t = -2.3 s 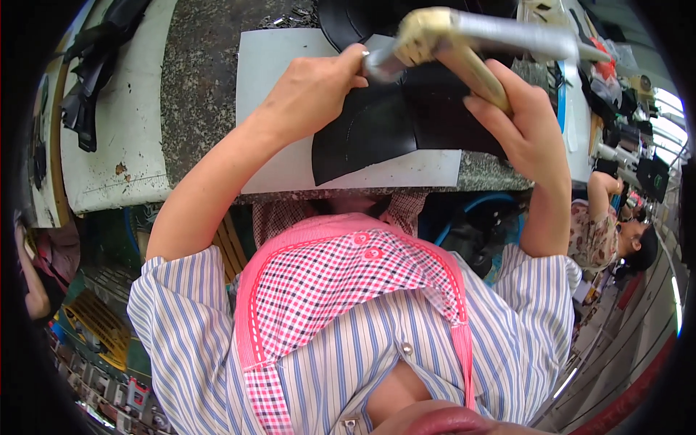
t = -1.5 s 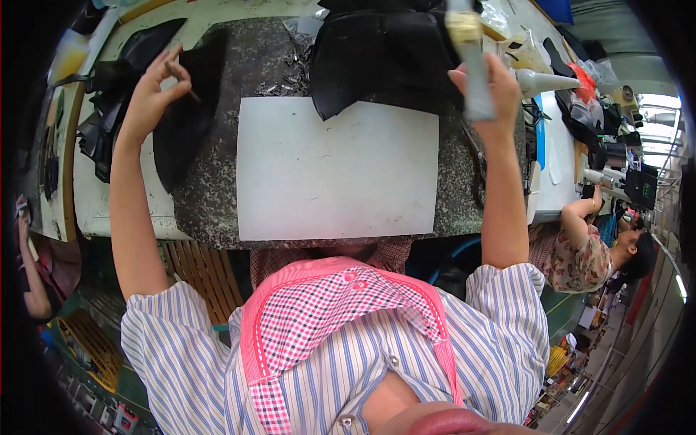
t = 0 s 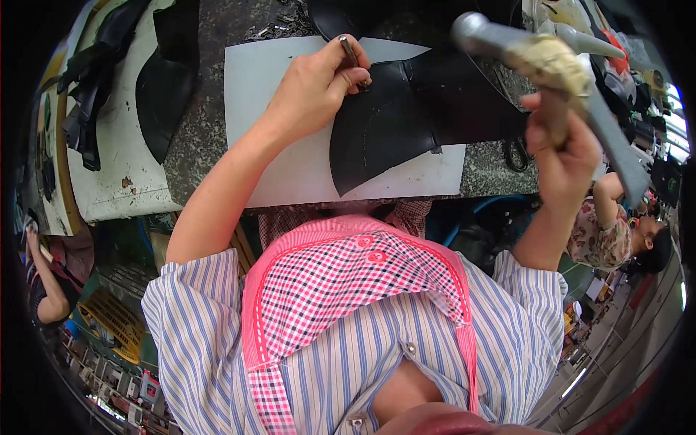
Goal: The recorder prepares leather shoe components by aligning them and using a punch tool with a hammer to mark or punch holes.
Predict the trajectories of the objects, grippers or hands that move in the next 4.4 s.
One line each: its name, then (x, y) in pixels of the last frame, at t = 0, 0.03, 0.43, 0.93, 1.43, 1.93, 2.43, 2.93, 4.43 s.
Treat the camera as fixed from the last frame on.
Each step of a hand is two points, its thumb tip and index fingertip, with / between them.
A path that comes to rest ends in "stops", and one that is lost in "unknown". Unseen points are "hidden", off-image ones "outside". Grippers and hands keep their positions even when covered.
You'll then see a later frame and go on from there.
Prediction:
hammer with taped head: (552, 78) (533, 81) (457, 50) (496, 24) outside outside (591, 66) (575, 62) (541, 24)
metal punch: (352, 61) (352, 61) (373, 69) (359, 46) (197, 29) outside outside (344, 40) (394, 97)
black leather shoe piece: (415, 109) (415, 109) (413, 113) (423, 103) (269, 49) (165, 67) stops
black leather shoe piece: hidden hidden hidden hidden hidden (407, 0) (453, 14) (411, 132) (416, 139)
left hand: (365, 70)/(363, 69) (361, 71)/(359, 70) (366, 80)/(367, 77) (365, 76)/(368, 70) (210, 34)/(203, 30) outside outside (376, 55)/(373, 47) (400, 111)/(392, 102)
right hand: (525, 121)/(528, 98) (515, 126)/(517, 101) (471, 110)/(479, 89) (502, 76)/(508, 62) (483, 17)/(510, 21) (482, 18)/(498, 15) (551, 75)/(563, 68) (518, 108)/(534, 97) (500, 47)/(520, 42)

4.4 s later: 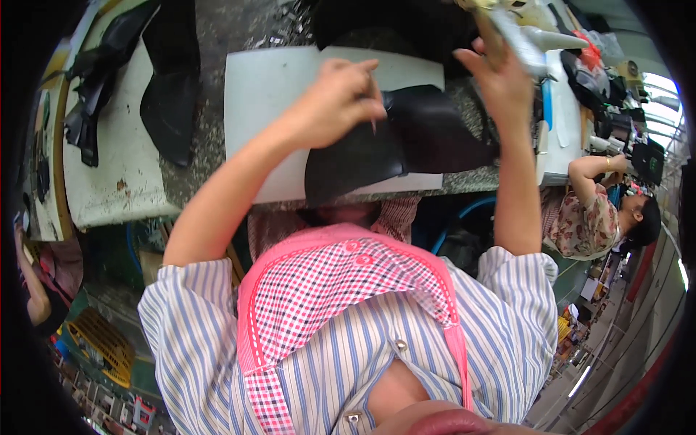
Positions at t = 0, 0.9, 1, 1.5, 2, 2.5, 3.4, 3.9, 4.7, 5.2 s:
hammer with taped head: (495, 24) (515, 12) (524, 41) (412, 131) (410, 130) (465, 74) (491, 3) (452, 30) (470, 24) (470, 32)
metal punch: (372, 100) (390, 2) (376, 14) (336, 100) (325, 85) (329, 81) (173, 2) (349, 60) (311, 54) (307, 58)
black leather shoe piece: (394, 136) (199, 21) (199, 21) (199, 21) (199, 21) (199, 21) hidden hidden hidden hidden
black leather shoe piece: hidden (427, 6) (428, 19) (397, 111) (389, 123) (388, 124) (202, 30) (208, 37) stops
black leather shoe piece: hidden hidden hidden hidden hidden hidden (401, 11) (400, 85) (409, 80) (377, 97)
left hand: (377, 112)/(370, 105) (385, 8)/(385, 3) (366, 11)/(367, 11) (346, 114)/(341, 107) (336, 93)/(334, 93) (336, 95)/(333, 92) outside/(179, 3) (375, 78)/(371, 66) (343, 63)/(344, 48) (322, 62)/(321, 65)
right hand: (461, 50)/(478, 43) (485, 37)/(494, 41) (489, 69)/(498, 73) (417, 160)/(420, 142) (427, 164)/(425, 145) (466, 122)/(464, 103) (467, 27)/(481, 24) (450, 82)/(453, 62) (455, 54)/(456, 38) (468, 57)/(471, 33)

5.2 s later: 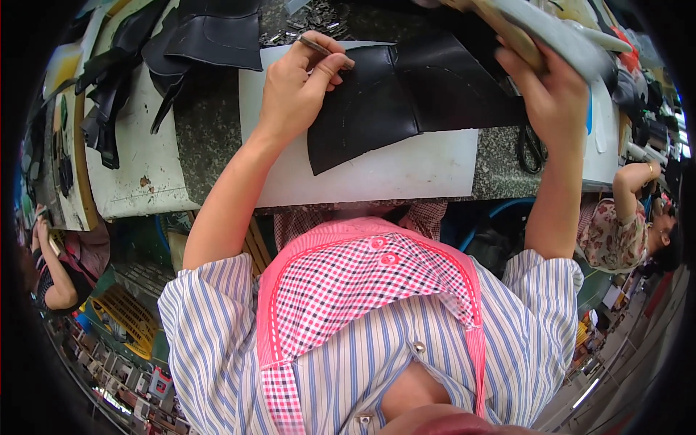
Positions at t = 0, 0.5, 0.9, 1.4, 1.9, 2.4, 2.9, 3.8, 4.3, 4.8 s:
hammer with taped head: (509, 24) (456, 36) (445, 14) (399, 4) outside hidden (446, 11) (631, 53) outside outside
metal punch: (323, 51) (319, 52) (360, 61) (338, 56) outside outside (366, 72) (374, 57) (434, 73) (445, 39)
black leather shoe piece: (405, 92) (397, 97) (397, 95) (396, 91) (356, 11) (209, 23) (209, 23) (209, 23) (209, 23) hidden
black leather shoe piece: hidden hidden hidden hidden hidden (497, 30) (436, 102) (438, 91) (448, 102) (199, 39)
left hand: (340, 55)/(340, 58) (332, 56)/(333, 59) (344, 66)/(346, 64) (336, 66)/(333, 64) outside (432, 15)/(425, 7) (379, 82)/(373, 80) (379, 69)/(378, 70) (435, 87)/(431, 78) outside
right hand: (507, 53)/(510, 25) (466, 98)/(471, 88) (443, 80)/(451, 68) (439, 63)/(447, 50) (492, 8)/(514, 8) (540, 27)/(565, 19) (450, 29)/(462, 17) (572, 71)/(568, 66) (493, 2)/(517, 2) (497, 2)/outside

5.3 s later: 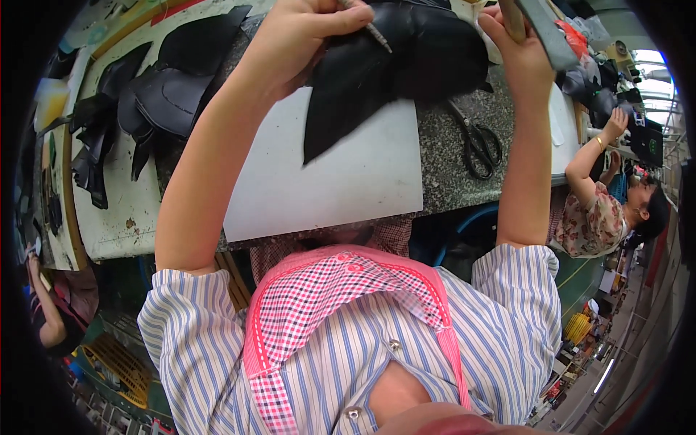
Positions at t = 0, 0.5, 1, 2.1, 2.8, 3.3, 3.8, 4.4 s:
hammer with taped head: (527, 16) (380, 136) (507, 48) (461, 9) (426, 95) (367, 137) (349, 121) (468, 4)
metal punch: (370, 27) (301, 105) (305, 102) (260, 67) (294, 133) (276, 106) (294, 106) (288, 100)
black leather shoe piece: (391, 65) (357, 135) (364, 132) (298, 102) (178, 86) stops
black leather shoe piece: hidden hidden hidden (392, 43) (357, 137) (347, 133) (346, 138) (354, 128)
left hand: (373, 23)/(374, 26) (309, 112)/(305, 109) (305, 115)/(309, 114) (255, 56)/(258, 56) (308, 131)/(307, 134) (287, 111)/(286, 112) (301, 115)/(294, 113) (295, 110)/(292, 111)
right hand: (481, 24)/(491, 18) (400, 161)/(397, 141) (427, 114)/(431, 98) (436, 51)/(459, 44) (431, 120)/(440, 108) (389, 160)/(400, 143) (379, 135)/(390, 122) (397, 75)/(408, 71)

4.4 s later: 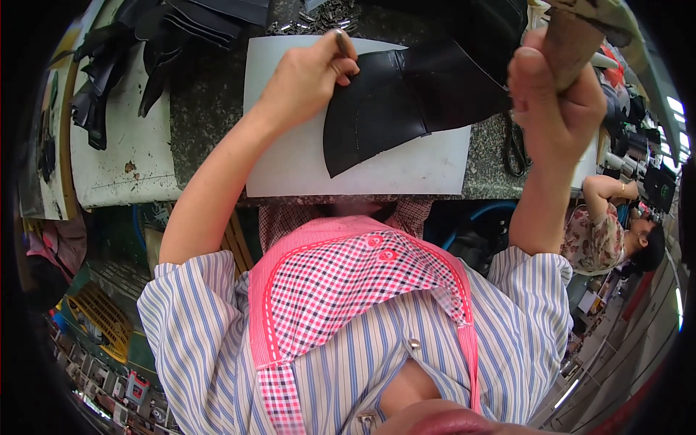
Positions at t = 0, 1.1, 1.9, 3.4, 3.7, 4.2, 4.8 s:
hammer with taped head: (579, 27) (499, 3) (428, 101) (525, 10) (524, 2) (619, 71) (484, 59)
metal punch: (344, 50) outside (362, 61) (352, 6) (399, 5) (480, 16) (360, 69)
black leather shoe piece: (408, 96) outside outside outside hidden hidden hidden
black leather shoe piece: hidden outside (420, 118) (381, 25) outside outside hidden
black leather shoe piece: hidden hidden hidden hidden outside (504, 38) (427, 108)
left hand: (350, 62)/(345, 63) outside (368, 71)/(364, 69) outside outside outside (374, 80)/(372, 75)
right hand: (497, 59)/(502, 58) (489, 25)/(513, 25) (449, 130)/(454, 119) (485, 26)/(511, 29) (488, 22)/(505, 25) (565, 47)/(575, 58) (475, 48)/(492, 49)

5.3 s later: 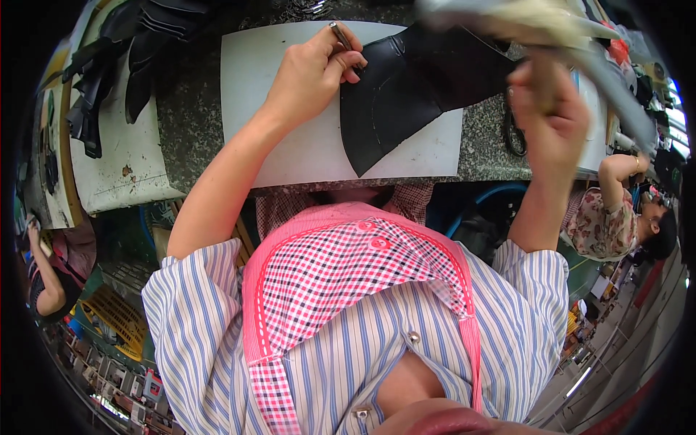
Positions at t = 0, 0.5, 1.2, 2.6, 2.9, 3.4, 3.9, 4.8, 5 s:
hammer with taped head: (538, 38) hidden outside (438, 66) hidden outside outside (526, 10) (510, 7)
metal punch: (346, 47) (365, 39) outside (349, 14) (380, 19) (372, 28) (385, 16) outside outside
black leather shoe piece: (415, 82) (430, 79) outside outside outside outside outside hidden hidden
black leather shoe piece: hidden hidden hidden (418, 67) (428, 67) (415, 63) (411, 72) outside outside
black leather shoe piece: hidden hidden hidden hidden hidden hidden outside (458, 46) (417, 101)
left hand: (357, 54)/(359, 54) (367, 54)/(366, 54) outside (361, 23)/(363, 20) (368, 30)/(372, 28) (362, 30)/(366, 26) (387, 26)/(384, 20) (391, 21)/(388, 1) (383, 27)/(380, 11)
right hand: (520, 88)/(523, 77) (565, 53)/(564, 50) (491, 8)/(520, 12) (463, 97)/(470, 80) (536, 39)/(535, 35) (491, 24)/(499, 18) (501, 1)/(519, 1) (493, 40)/(512, 29) (470, 40)/(495, 27)

